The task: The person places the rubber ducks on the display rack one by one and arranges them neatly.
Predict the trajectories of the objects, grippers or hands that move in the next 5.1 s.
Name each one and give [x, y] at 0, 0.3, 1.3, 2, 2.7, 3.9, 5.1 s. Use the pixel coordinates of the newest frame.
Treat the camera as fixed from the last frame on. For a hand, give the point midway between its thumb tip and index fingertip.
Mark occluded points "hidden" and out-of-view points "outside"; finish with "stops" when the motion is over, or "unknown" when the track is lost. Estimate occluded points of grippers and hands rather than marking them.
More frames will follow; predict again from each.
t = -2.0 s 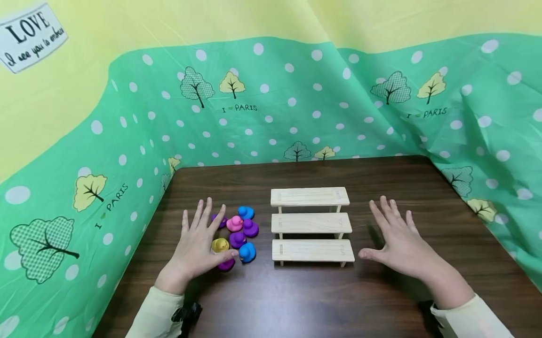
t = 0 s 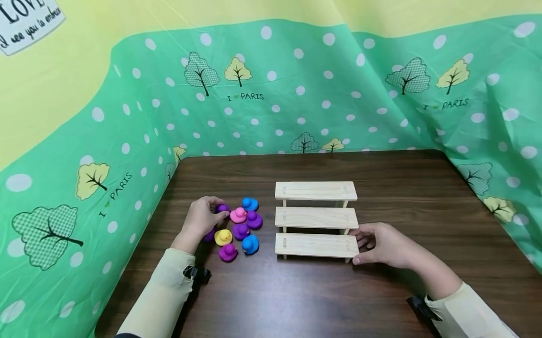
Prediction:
purple rubber duck: [223, 209] [223, 210] [256, 188] [298, 184] [329, 184] [342, 187] [341, 186]
left hand: [234, 209] [233, 210] [266, 189] [309, 184] [344, 184] [354, 185] [274, 180]

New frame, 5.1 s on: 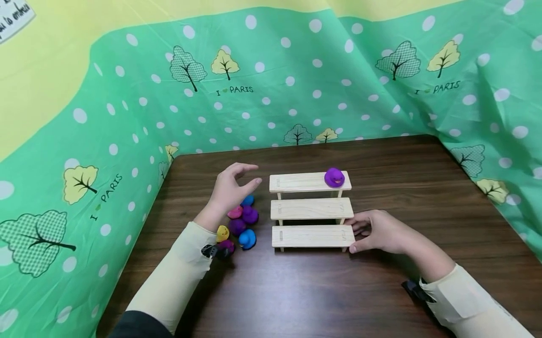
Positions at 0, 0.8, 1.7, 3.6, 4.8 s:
pink rubber duck: [235, 212] [235, 212] [234, 209] [233, 207] [232, 201]
left hand: [267, 174] [244, 201] [242, 210] [245, 209] [242, 202]

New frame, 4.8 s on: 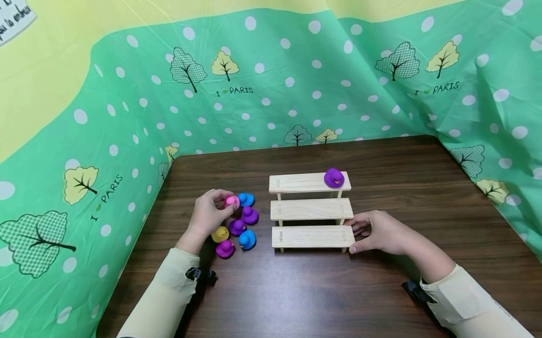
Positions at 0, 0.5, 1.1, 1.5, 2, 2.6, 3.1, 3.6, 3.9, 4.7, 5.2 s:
pink rubber duck: [232, 202] [232, 194] [239, 185] [249, 181] [262, 176] [278, 176] [291, 176] [303, 178] [306, 178] stops
left hand: [242, 202] [243, 194] [250, 184] [259, 180] [272, 176] [287, 175] [302, 175] [313, 177] [317, 177] [318, 178] [313, 176]

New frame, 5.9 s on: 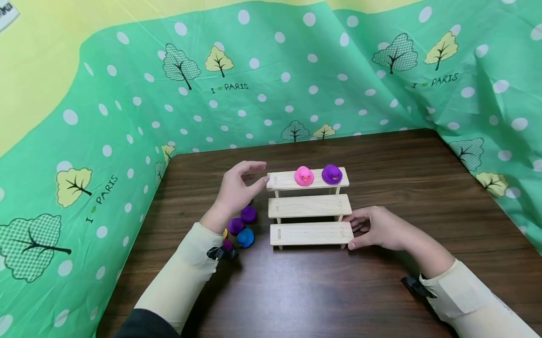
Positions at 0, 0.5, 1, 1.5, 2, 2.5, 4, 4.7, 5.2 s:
purple rubber duck: [201, 229] [201, 229] [201, 229] [202, 228] [201, 229] [200, 229] [200, 203] [223, 188] [238, 183]
left hand: [275, 172] [241, 181] [219, 205] [212, 222] [212, 230] [211, 231] [210, 203] [232, 187] [248, 182]

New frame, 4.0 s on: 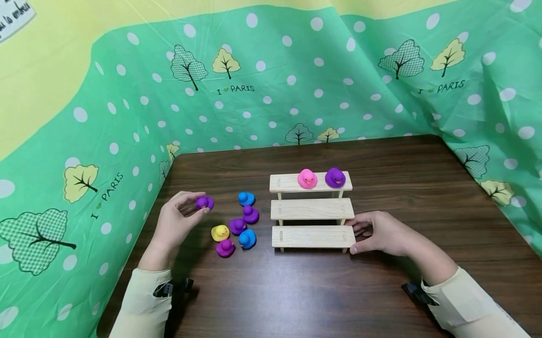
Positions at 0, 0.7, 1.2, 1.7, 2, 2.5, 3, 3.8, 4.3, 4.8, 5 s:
purple rubber duck: [204, 203] [228, 188] [243, 184] [258, 182] [268, 182] [278, 180] [283, 180] stops
left hand: [214, 203] [236, 188] [252, 183] [269, 182] [278, 181] [290, 180] [294, 181] [294, 181] [282, 183] [259, 197] [252, 204]

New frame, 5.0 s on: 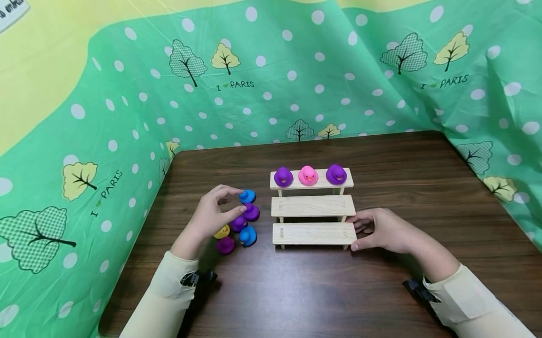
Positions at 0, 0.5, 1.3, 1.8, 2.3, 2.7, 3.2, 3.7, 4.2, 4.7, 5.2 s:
yellow rubber duck: [222, 231] [222, 231] [221, 229] [222, 228] [219, 225] [220, 220] [228, 213] [242, 212] [262, 211] [280, 210] [297, 207]
left hand: [252, 202] [235, 213] [233, 228] [232, 229] [229, 226] [230, 220] [238, 214] [252, 213] [271, 214] [291, 212] [306, 210]

